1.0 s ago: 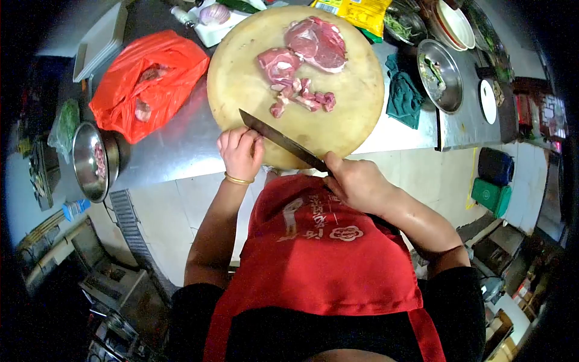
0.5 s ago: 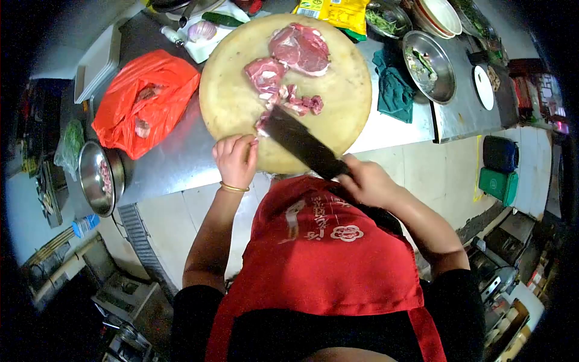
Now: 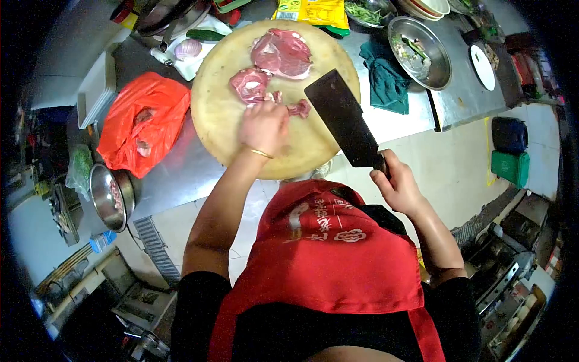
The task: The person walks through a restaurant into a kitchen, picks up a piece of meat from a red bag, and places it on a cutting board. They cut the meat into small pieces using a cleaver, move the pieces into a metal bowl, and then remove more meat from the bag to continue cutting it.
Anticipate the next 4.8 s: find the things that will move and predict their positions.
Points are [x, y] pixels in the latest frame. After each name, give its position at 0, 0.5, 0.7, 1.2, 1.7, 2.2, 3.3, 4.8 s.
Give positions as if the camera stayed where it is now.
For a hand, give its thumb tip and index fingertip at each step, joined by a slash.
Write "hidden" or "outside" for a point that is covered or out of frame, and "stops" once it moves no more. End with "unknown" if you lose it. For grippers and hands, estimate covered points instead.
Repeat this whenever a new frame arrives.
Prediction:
dark steel cleaver: [346, 122] [286, 124] [257, 140] [235, 127] [304, 133] [305, 127] [269, 146] [295, 145]
fatty meat strip: hidden hidden hidden hidden hidden [256, 107] [213, 158] [246, 121]
left hand: [280, 121]/[283, 112] [230, 153]/[221, 143] [231, 144]/[224, 138] [231, 144]/[229, 139] [250, 102]/[251, 89] [246, 114]/[243, 109] [211, 158]/[212, 161] [248, 125]/[244, 111]
right hand: [373, 174]/[379, 166] [327, 161]/[325, 141] [305, 173]/[303, 156] [273, 155]/[273, 142] [341, 180]/[345, 167] [339, 174]/[341, 155] [311, 175]/[311, 158] [333, 181]/[333, 166]

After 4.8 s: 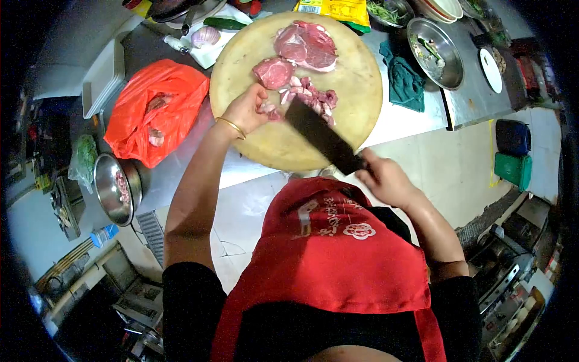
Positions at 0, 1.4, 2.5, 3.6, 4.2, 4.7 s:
dark steel cleaver: [323, 136] [228, 121] [249, 112] [364, 110] [312, 126] [285, 136]
small red meat strip: hidden hidden hidden [302, 116] [261, 122] [258, 132]
left hand: [271, 114]/[267, 101] [272, 152]/[270, 144] [263, 147]/[259, 141] [296, 119]/[297, 108] [255, 128]/[252, 122] [257, 135]/[254, 130]
right hand: [360, 173]/[360, 159] [273, 140]/[271, 129] [290, 140]/[290, 128] [383, 164]/[384, 155] [352, 165]/[350, 147] [331, 173]/[327, 156]

